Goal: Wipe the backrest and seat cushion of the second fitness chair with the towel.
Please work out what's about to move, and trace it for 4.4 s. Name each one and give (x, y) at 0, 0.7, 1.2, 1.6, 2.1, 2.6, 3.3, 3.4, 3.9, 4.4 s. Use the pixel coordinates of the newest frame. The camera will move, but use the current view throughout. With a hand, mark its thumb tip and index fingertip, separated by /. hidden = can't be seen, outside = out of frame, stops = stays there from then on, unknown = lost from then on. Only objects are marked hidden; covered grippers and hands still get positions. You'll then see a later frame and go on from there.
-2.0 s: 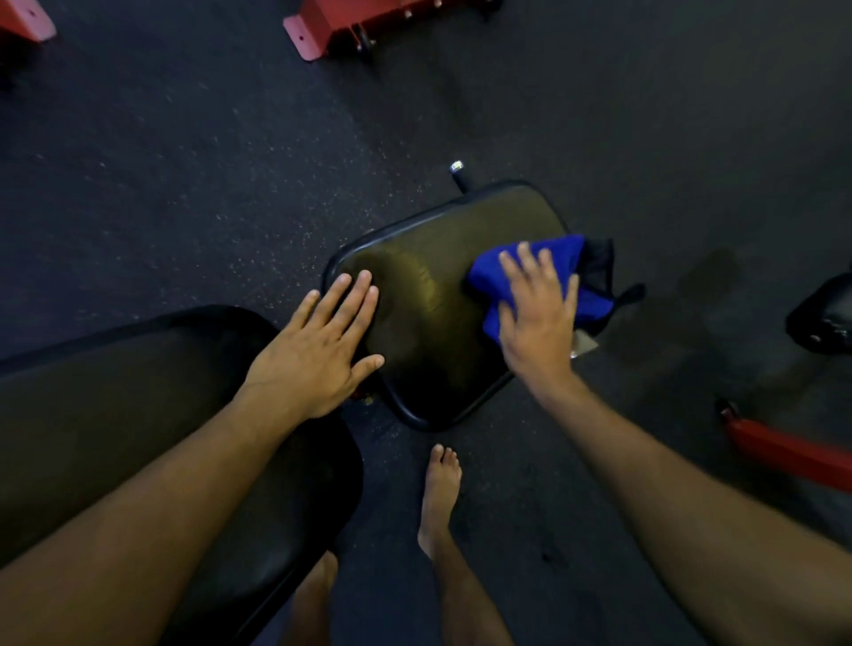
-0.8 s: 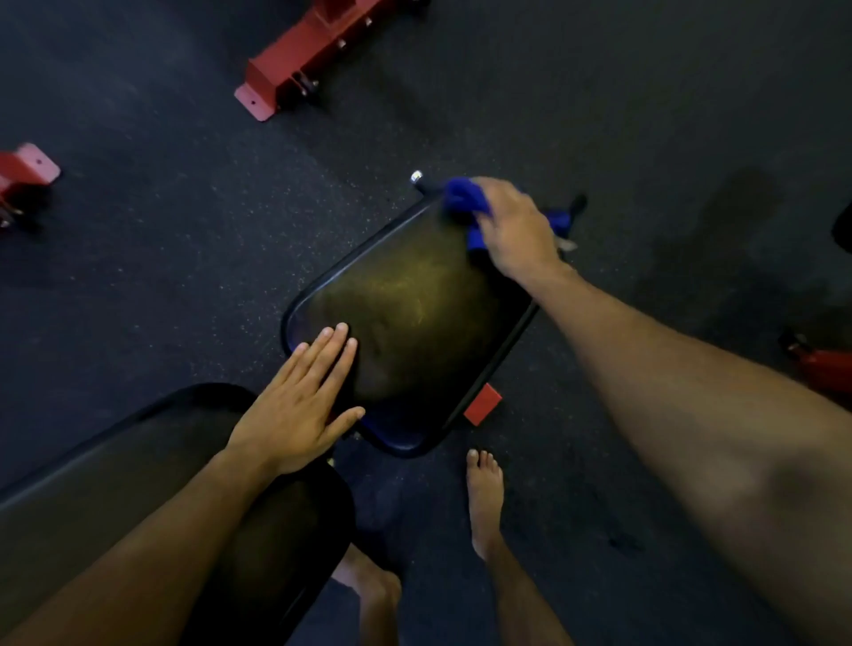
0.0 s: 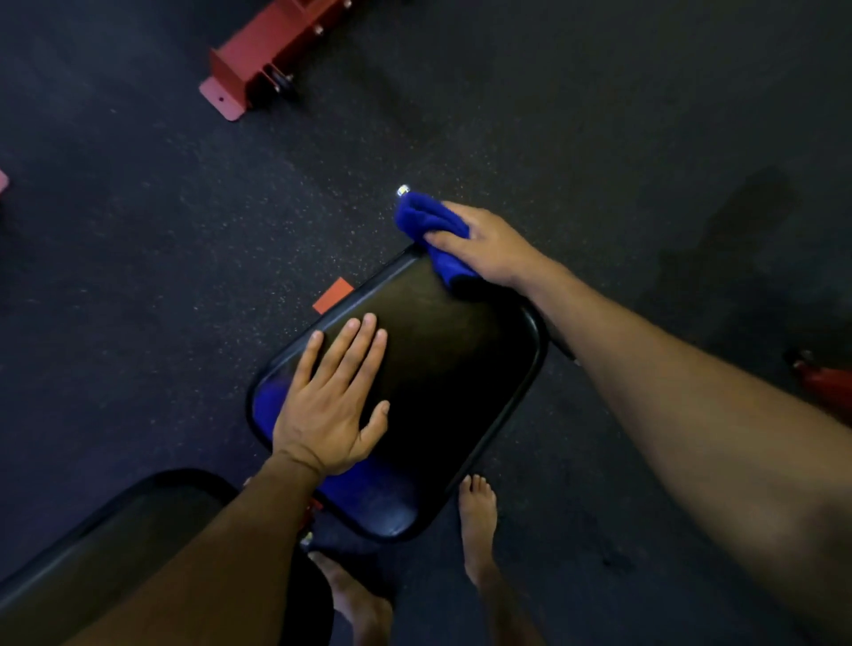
blue towel with black trim: (439, 240) (411, 248) (537, 333) (414, 514) (545, 331) (482, 463) (424, 238) (415, 240) (401, 244) (270, 355)
left hand: (382, 396)/(372, 329) (383, 397)/(375, 330) (383, 398)/(374, 330) (383, 397)/(374, 330) (383, 397)/(374, 332) (381, 397)/(372, 330) (376, 395)/(370, 331) (376, 395)/(371, 329) (372, 391)/(352, 334) (367, 408)/(311, 398)
right hand: (434, 242)/(426, 229) (394, 244)/(392, 244) (538, 319)/(543, 296) (395, 513)/(444, 487) (547, 324)/(560, 308) (494, 446)/(514, 429) (390, 227)/(386, 230) (386, 232)/(386, 235) (382, 244)/(388, 247) (253, 376)/(257, 371)

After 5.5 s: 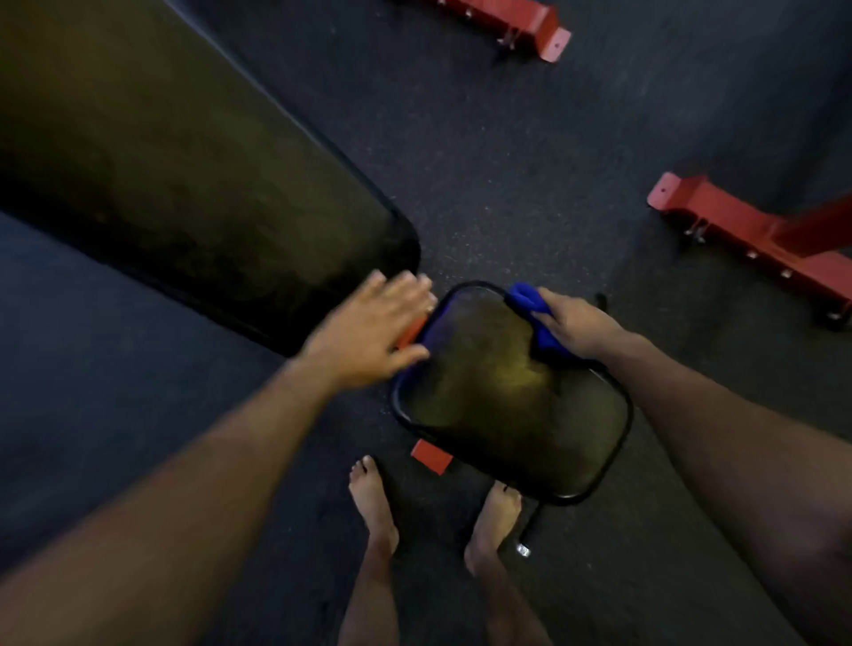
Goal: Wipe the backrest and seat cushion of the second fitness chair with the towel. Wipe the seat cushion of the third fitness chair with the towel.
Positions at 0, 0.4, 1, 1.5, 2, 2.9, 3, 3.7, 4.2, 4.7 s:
blue towel with black trim: (539, 321) (499, 295) (402, 368) (452, 292) (332, 426) hidden hidden hidden hidden hidden
left hand: (423, 348)/(424, 293) (229, 235)/(222, 164) (226, 232)/(223, 162) (226, 235)/(225, 165) (213, 230)/(214, 167) unknown
right hand: (532, 315)/(529, 301) (477, 296)/(470, 273) (381, 418)/(366, 406) (410, 345)/(405, 328) (302, 422)/(296, 405) unknown

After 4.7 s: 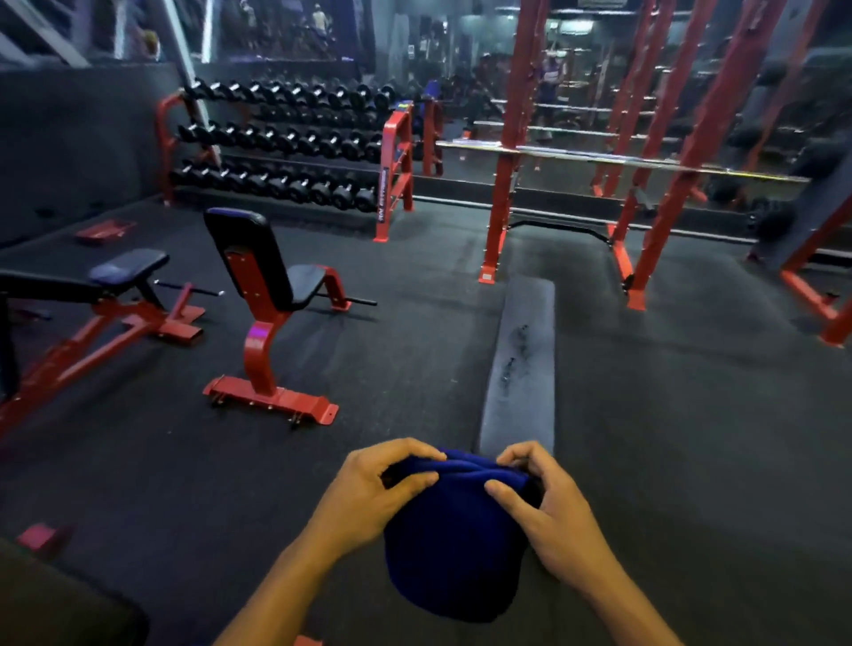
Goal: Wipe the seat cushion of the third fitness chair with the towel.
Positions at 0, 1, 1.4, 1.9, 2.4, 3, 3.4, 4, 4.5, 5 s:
blue towel with black trim: (457, 533) (349, 228) (351, 206) (454, 201) (519, 261) (467, 307) (454, 331) (484, 419) (483, 454) (527, 474)
left hand: (427, 464)/(438, 449) (338, 205)/(333, 203) (339, 183)/(346, 178) (442, 184)/(450, 168) (508, 228)/(524, 221) (512, 263)/(525, 275) (521, 313)/(537, 343) (519, 401)/(531, 418) stops
right hand: (485, 473)/(491, 461) (369, 219)/(367, 211) (360, 180)/(360, 194) (465, 175)/(465, 190) (538, 251)/(536, 257) (481, 311)/(476, 320) (461, 339)/(456, 347) (497, 429)/(489, 429) (495, 465)/(495, 473) (549, 471)/(541, 480)

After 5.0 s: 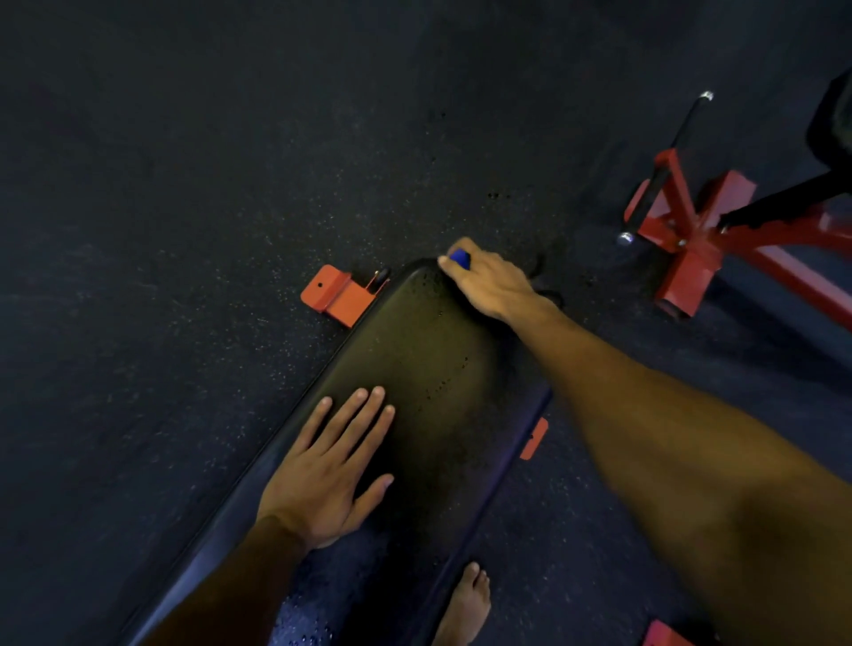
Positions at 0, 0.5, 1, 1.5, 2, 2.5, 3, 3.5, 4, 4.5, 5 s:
blue towel with black trim: (482, 276) (533, 313) (432, 258) (577, 369) (578, 384) (558, 386) (515, 476) (544, 421) (486, 527) (543, 407) (476, 552)
left hand: (387, 470)/(381, 405) (386, 470)/(382, 407) (385, 470)/(383, 407) (383, 469)/(381, 408) (384, 467)/(381, 406) (386, 471)/(385, 408) (387, 472)/(385, 407) (388, 474)/(386, 410) (391, 497)/(389, 420) (390, 485)/(386, 412) (388, 495)/(387, 418)
right hand: (437, 258)/(447, 265) (513, 321)/(511, 295) (392, 268)/(397, 258) (569, 344)/(566, 325) (582, 360)/(581, 343) (559, 363)/(566, 347) (499, 454)/(544, 427) (532, 403)/(574, 381) (461, 515)/(520, 491) (538, 376)/(570, 360) (455, 537)/(503, 499)

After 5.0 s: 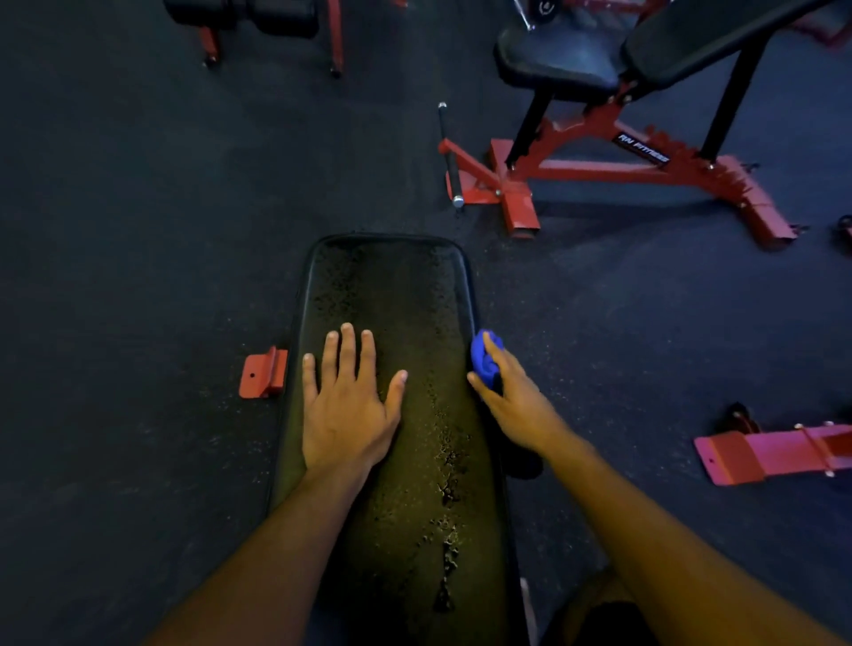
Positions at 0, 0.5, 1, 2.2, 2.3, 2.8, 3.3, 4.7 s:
blue towel with black trim: (495, 380) (506, 293) (448, 285) (407, 243) (356, 252) (414, 240) (419, 284) (467, 392)
left hand: (400, 371)/(363, 329) (362, 406)/(345, 351) (353, 400)/(344, 356) (353, 400)/(344, 357) (352, 399)/(344, 356) (351, 398)/(344, 357) (353, 403)/(344, 354) (345, 445)/(321, 392)
right hand: (472, 376)/(485, 333) (477, 265)/(498, 222) (388, 295)/(407, 255) (347, 243)/(356, 223) (303, 262)/(302, 235) (362, 240)/(365, 220) (396, 278)/(374, 251) (434, 395)/(411, 346)

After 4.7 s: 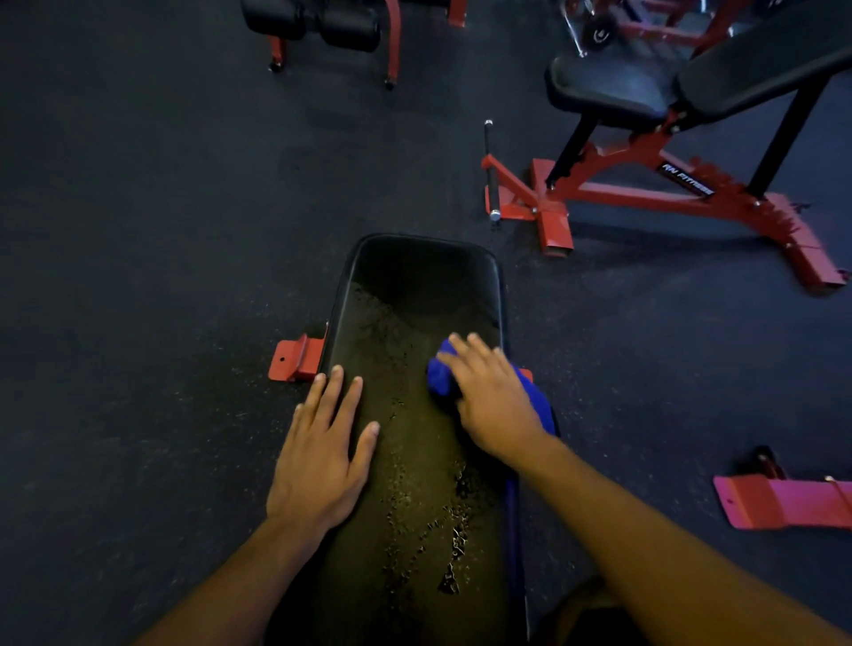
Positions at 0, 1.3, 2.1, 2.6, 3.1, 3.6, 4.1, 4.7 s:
blue towel with black trim: (490, 390) (438, 331) (382, 374) (375, 315) (410, 300) (371, 244) (345, 261) (320, 328)
left hand: (373, 423)/(355, 373) (355, 526)/(347, 463) (354, 520)/(348, 463) (354, 519)/(348, 462) (353, 522)/(346, 463) stops
right hand: (458, 390)/(441, 341) (410, 313)/(412, 269) (353, 413)/(320, 373) (336, 346)/(316, 314) (386, 334)/(359, 302) (329, 280)/(332, 271) (315, 310)/(324, 293) (300, 362)/(312, 346)

